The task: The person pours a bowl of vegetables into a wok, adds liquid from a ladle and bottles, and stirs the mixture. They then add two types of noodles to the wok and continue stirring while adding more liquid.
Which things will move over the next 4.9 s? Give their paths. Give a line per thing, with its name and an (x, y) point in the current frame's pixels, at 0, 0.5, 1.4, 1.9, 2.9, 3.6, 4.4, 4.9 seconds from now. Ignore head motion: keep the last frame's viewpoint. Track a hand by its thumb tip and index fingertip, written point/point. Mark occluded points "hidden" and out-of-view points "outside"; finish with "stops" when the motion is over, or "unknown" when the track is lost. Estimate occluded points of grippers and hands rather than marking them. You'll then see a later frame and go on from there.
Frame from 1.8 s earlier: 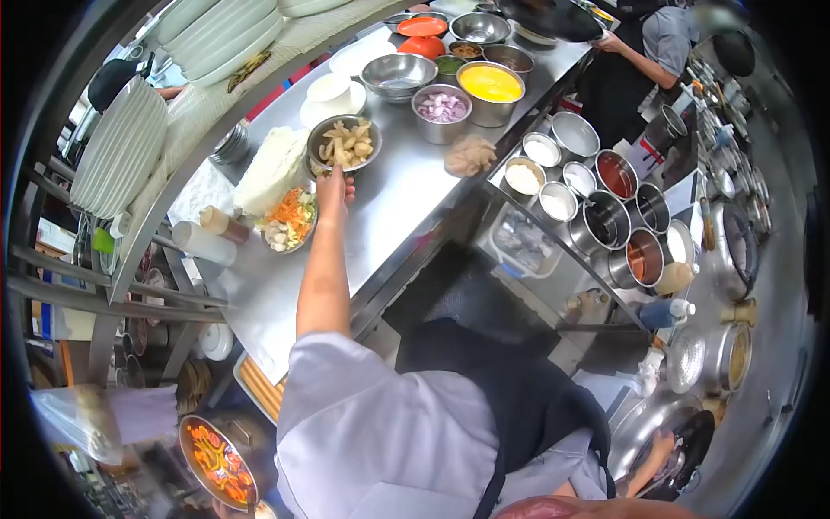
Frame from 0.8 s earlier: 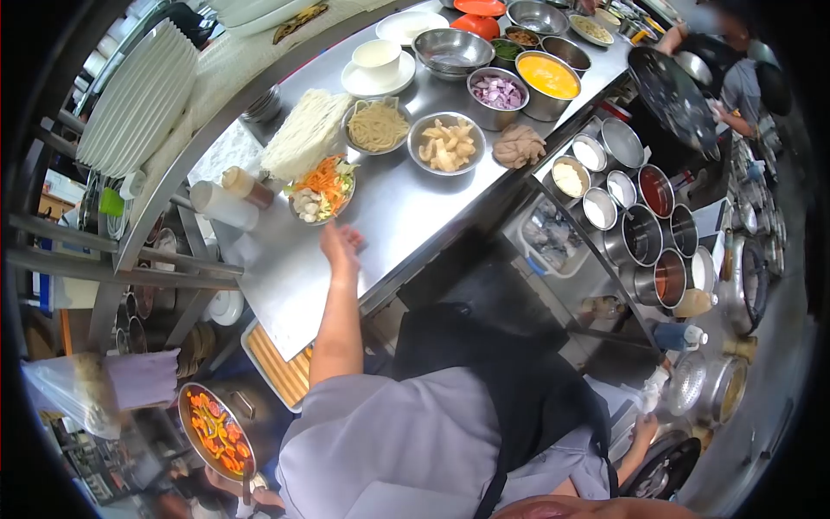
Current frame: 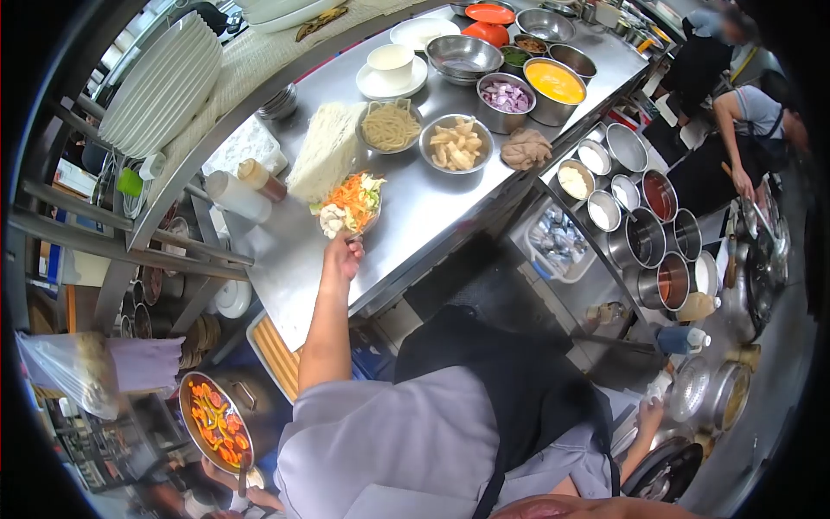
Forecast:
steel vegetable bowl: (350, 208) (378, 217) (369, 213) (377, 217) (550, 267) (645, 384) (685, 487) (713, 488)
left hand: (348, 231)/(351, 233) (382, 243)/(382, 243) (294, 206)/(320, 203) (293, 192)/(311, 190) (371, 181)/(370, 183) (660, 363)/(659, 361) (689, 458)/(688, 458) (717, 467)/(715, 468)
right hand: (642, 402)/(652, 398) (609, 359)/(620, 346) (403, 223)/(403, 233) (412, 226)/(410, 234) (568, 301)/(561, 300) (628, 410)/(622, 407) (660, 500)/(658, 495) (612, 515)/outside

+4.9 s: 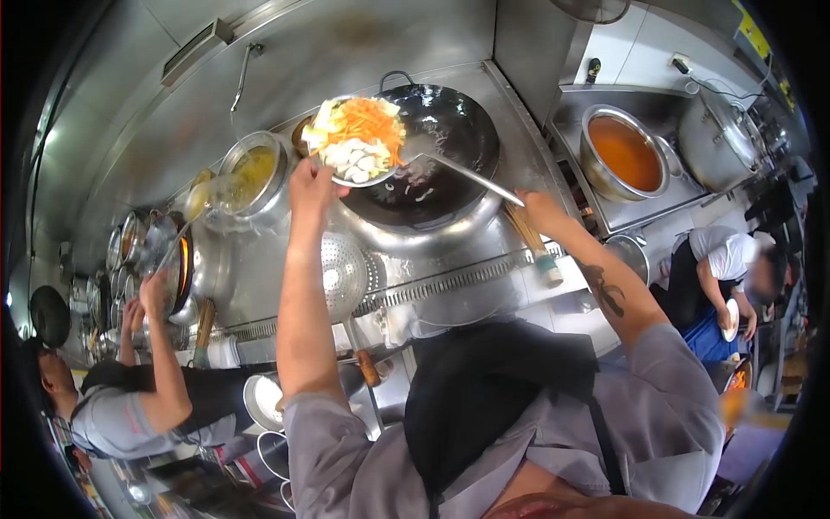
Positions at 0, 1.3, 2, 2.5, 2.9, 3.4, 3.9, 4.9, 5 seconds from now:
steel vegetable bowl: (357, 140) (389, 180) outside outside outside outside outside hidden hidden
long steel ladle with wooden handle: (467, 174) (505, 180) (365, 396) (377, 427) (374, 444) (373, 453) (379, 451) (502, 169) (509, 164)
small white cloth: (390, 324) (390, 324) (390, 324) (390, 324) (390, 324) (390, 324) (390, 324) (394, 312) (378, 307)
left hand: (331, 168)/(334, 165) (387, 208)/(386, 212) outside outside (513, 518)/outside (525, 499)/(519, 504) (501, 489)/(490, 496) (403, 322)/(378, 308) (392, 315)/(381, 303)
right hand: (518, 212)/(519, 194) (569, 243)/(559, 235) (497, 400)/(481, 400) (439, 441)/(426, 439) (409, 459)/(410, 457) (399, 465)/(400, 466) (411, 459)/(417, 457) (525, 202)/(515, 195) (530, 194)/(525, 190)

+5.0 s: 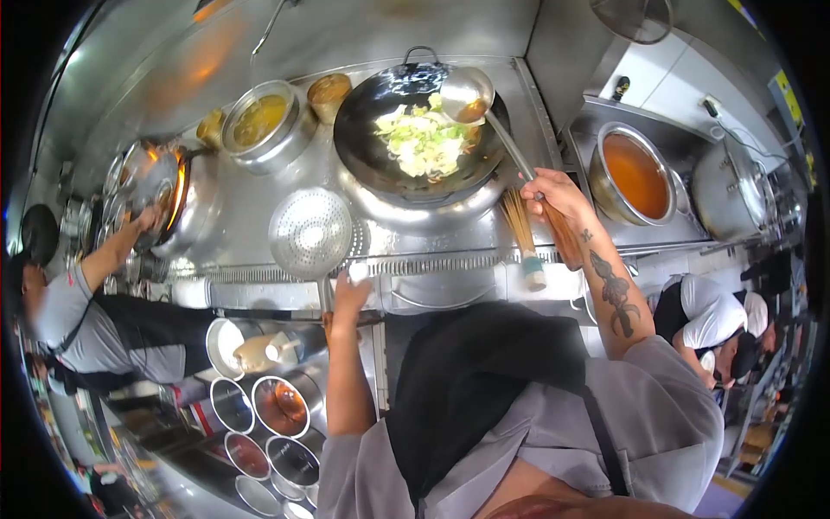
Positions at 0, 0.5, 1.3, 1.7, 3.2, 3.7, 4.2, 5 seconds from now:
long steel ladle with wooden handle: (514, 153) (484, 175) (520, 214) (523, 190) (506, 176) (504, 203) (515, 185) (619, 353)
black wok: (420, 132) (423, 128) (429, 150) (429, 148) (427, 152) (426, 144) (424, 136) (425, 131)
small white cloth: (355, 272) (421, 208) (443, 242) (441, 230) (420, 248) (416, 215) (407, 213) (405, 202)
left hand: (367, 283)/(358, 268) (395, 185)/(420, 191) (436, 217)/(442, 217) (458, 223)/(457, 223) (422, 229)/(427, 229) (413, 202)/(420, 204) (410, 195)/(416, 197) (410, 185)/(419, 186)
right hand: (528, 186)/(524, 181) (509, 225)/(506, 203) (587, 243)/(565, 217) (574, 222)/(563, 210) (534, 201)/(537, 208) (551, 238)/(536, 220) (565, 249)/(559, 226) (589, 393)/(598, 389)

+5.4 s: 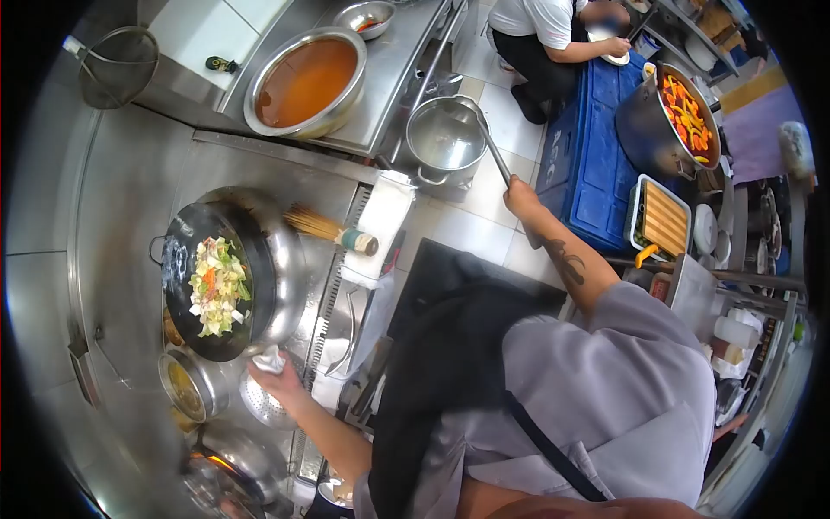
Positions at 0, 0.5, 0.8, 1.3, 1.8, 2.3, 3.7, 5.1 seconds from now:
long steel ladle with wooden handle: (499, 162) (499, 154) (484, 164) (496, 174) (512, 182) (457, 211) (418, 199) (486, 173)
small white cloth: (268, 362) (307, 390) (314, 387) (309, 386) (313, 371) (313, 373) (313, 377) (330, 375)
left hand: (249, 361)/(253, 352) (285, 389)/(289, 383) (295, 378)/(300, 376) (306, 373)/(311, 372) (310, 359)/(312, 357) (308, 364)/(311, 361) (314, 367)/(313, 360) (334, 365)/(327, 358)
right hand: (510, 192)/(512, 186) (516, 184)/(517, 180) (493, 182)/(497, 180) (512, 190)/(505, 192) (542, 198)/(528, 198) (516, 224)/(493, 230) (481, 253)/(473, 226) (500, 190)/(499, 190)

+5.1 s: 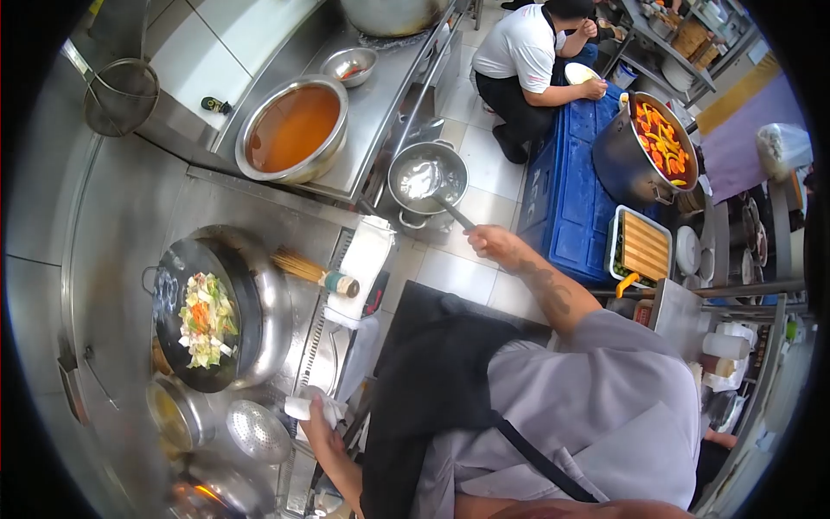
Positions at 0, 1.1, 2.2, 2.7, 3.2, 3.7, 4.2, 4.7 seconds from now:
long steel ladle with wooden handle: (459, 217) (424, 256) (174, 298) (452, 231) (470, 212) (489, 204) (429, 269) (215, 340)
left hand: (317, 398)/(310, 392) (310, 402)/(306, 394) (316, 420)/(293, 427) (319, 414)/(293, 419) (306, 419)/(276, 423) (287, 386)/(265, 382) (236, 350)/(237, 356) (234, 356)/(237, 362)
right hand: (473, 233)/(472, 232) (483, 263)/(455, 275) (235, 319)/(219, 298) (494, 284)/(489, 259) (478, 233)/(482, 233) (508, 224)/(504, 226) (497, 292)/(467, 294) (243, 349)/(245, 345)

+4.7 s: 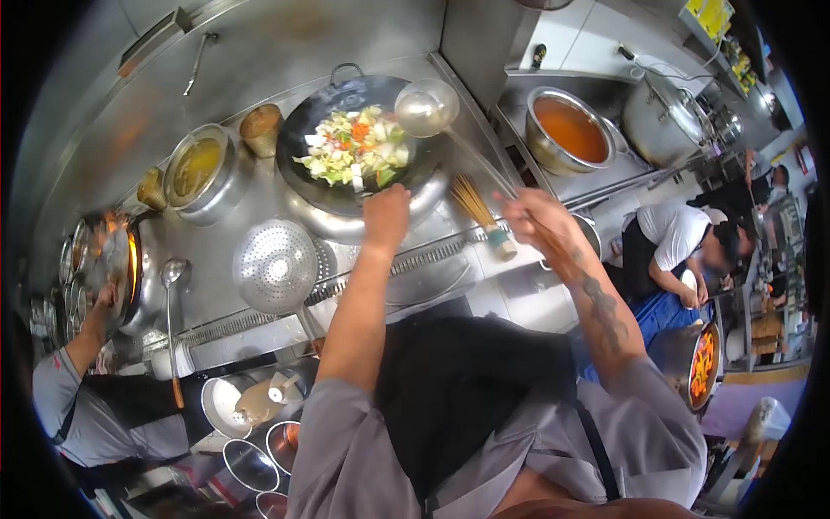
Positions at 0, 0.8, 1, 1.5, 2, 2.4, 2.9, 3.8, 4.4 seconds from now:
long steel ladle with wooden handle: (486, 169) (429, 151) (421, 159) (428, 147) (462, 128) (442, 125) (384, 136) (354, 189) (328, 180)
left hand: (410, 194)/(400, 200) (417, 190)/(408, 196) (418, 186)/(409, 193) (421, 185)/(412, 192) (425, 185)/(413, 180) (416, 378)/(395, 378) outside outside outside
right hand: (514, 202)/(504, 201) (463, 179)/(458, 172) (463, 187)/(457, 173) (467, 184)/(462, 167) (494, 177)/(491, 163) (483, 159)/(476, 154) (418, 178)/(412, 171) (386, 226)/(385, 222) (359, 215)/(358, 212)

